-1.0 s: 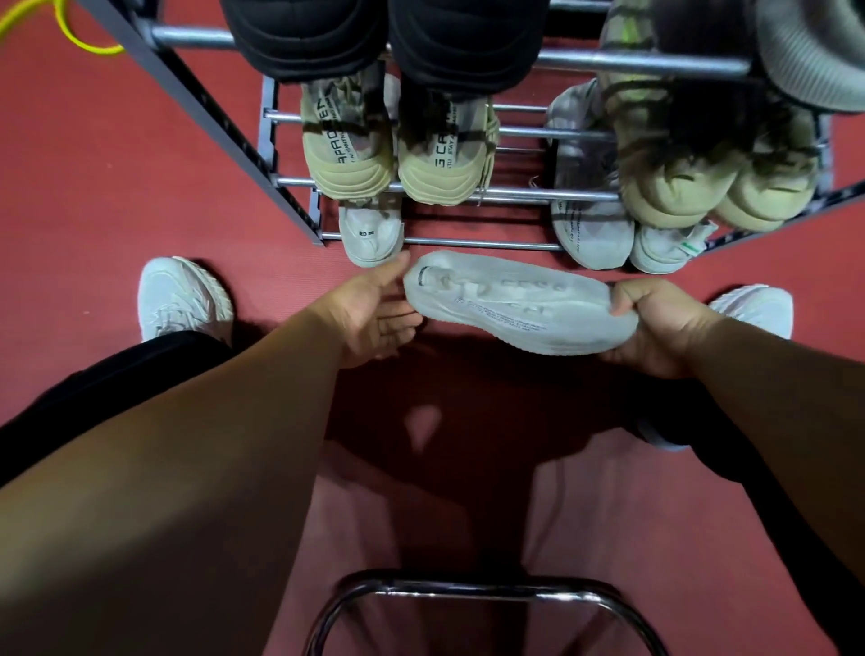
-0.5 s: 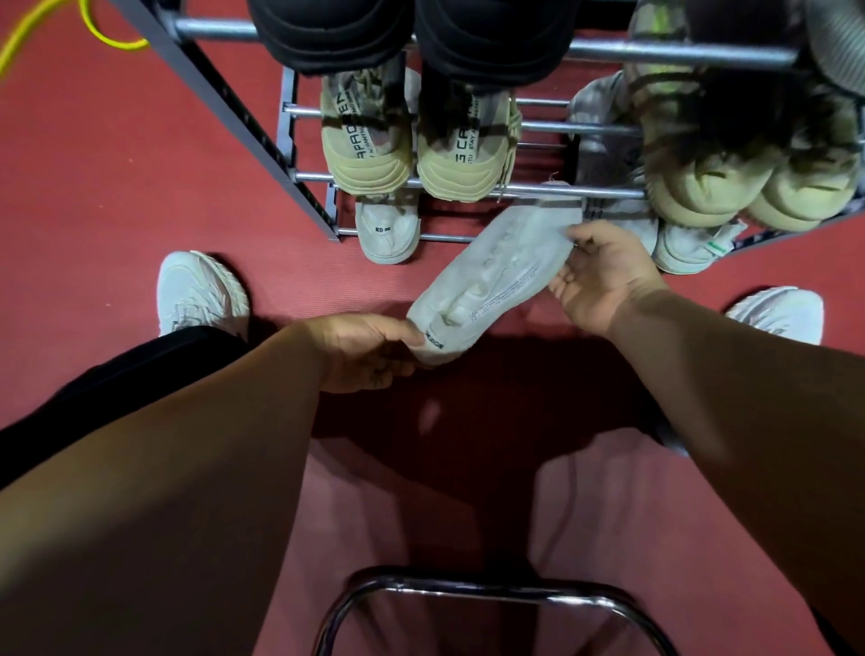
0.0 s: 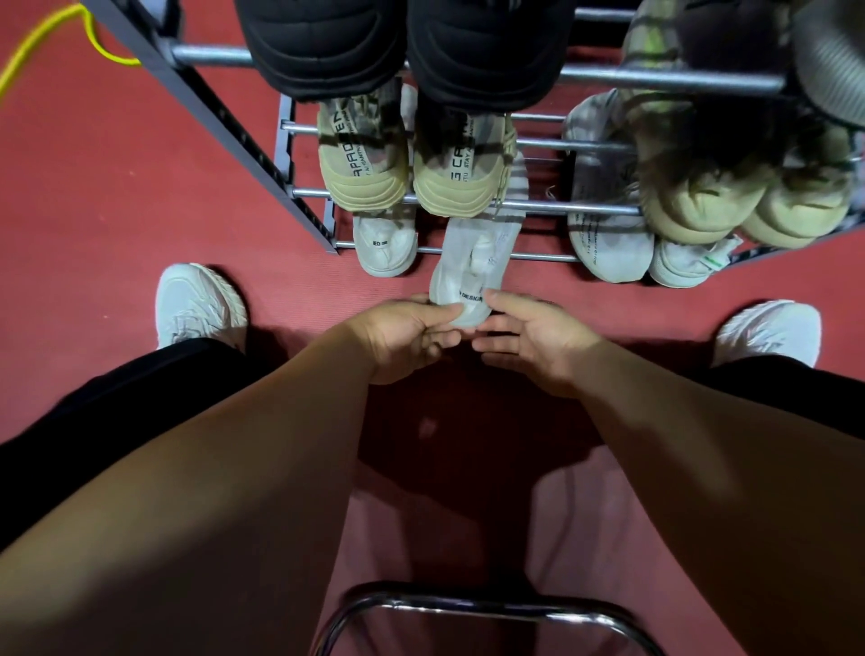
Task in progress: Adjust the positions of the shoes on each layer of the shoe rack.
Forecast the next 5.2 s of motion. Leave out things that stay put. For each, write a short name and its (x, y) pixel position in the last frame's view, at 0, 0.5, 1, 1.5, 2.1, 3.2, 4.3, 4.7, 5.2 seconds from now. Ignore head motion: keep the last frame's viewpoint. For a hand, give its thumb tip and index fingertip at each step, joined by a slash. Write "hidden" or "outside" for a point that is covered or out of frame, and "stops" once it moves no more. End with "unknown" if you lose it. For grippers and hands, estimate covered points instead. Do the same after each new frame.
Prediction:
white sneaker with black heel lettering: (478, 246) (462, 239) (458, 241) (451, 238) (450, 236) (465, 192) stops
white sneaker with green heel stripe: (607, 189) (607, 189) (607, 189) (607, 189) (607, 189) (607, 189) (553, 293) (575, 329) (659, 284)
left hand: (465, 310)/(470, 310) (450, 270)/(449, 291) (384, 262)/(393, 268) (380, 263)/(393, 261) (377, 262)/(386, 262) (614, 281)/(610, 294) (466, 332)/(486, 315) (483, 336)/(513, 327) (530, 218)/(574, 248)
right hand: (483, 295)/(472, 307) (472, 256)/(473, 256) (456, 270)/(450, 269) (446, 257)/(441, 261) (447, 255)/(441, 256) (731, 309)/(711, 330) (670, 253)/(624, 288) (657, 294)/(643, 318) (738, 326)/(708, 322)

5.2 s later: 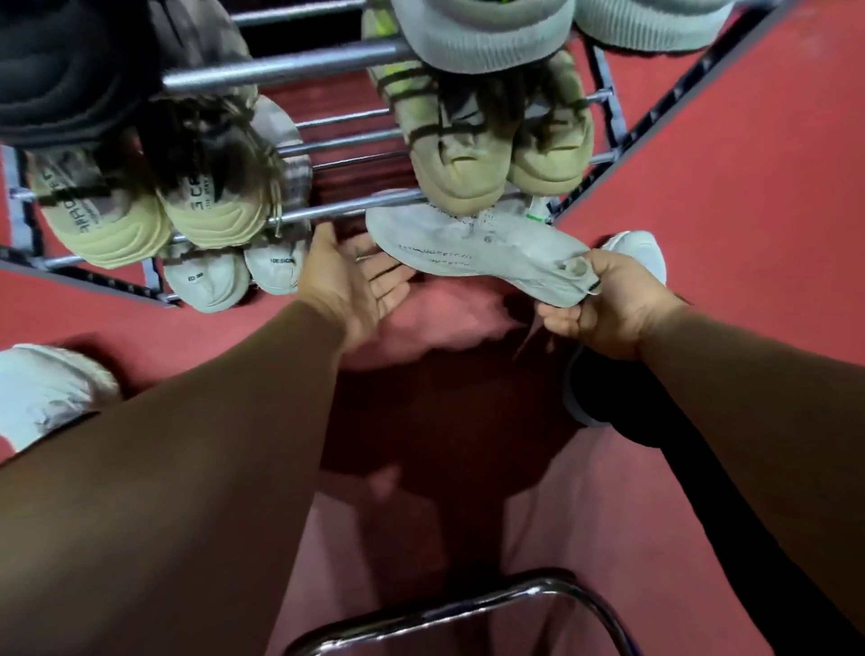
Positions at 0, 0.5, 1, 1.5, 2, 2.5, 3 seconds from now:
white sneaker with green heel stripe: (484, 253) (561, 232) (573, 228) (527, 232) (517, 229) (513, 223) (507, 219)
white sneaker with green heel stripe: (530, 210) (499, 219) (495, 229) (445, 240) stops
left hand: (338, 222)/(393, 240) (514, 234)/(503, 248) (495, 253)/(497, 255) (447, 261)/(449, 266) (447, 255)/(440, 255) (448, 245)/(451, 255) (447, 250)/(450, 255)
right hand: (563, 273)/(542, 276) (586, 268)/(561, 258) (579, 257)/(568, 254) (532, 239)/(519, 254) (524, 238)/(519, 235) (518, 232)/(508, 234) (514, 232)/(502, 235)

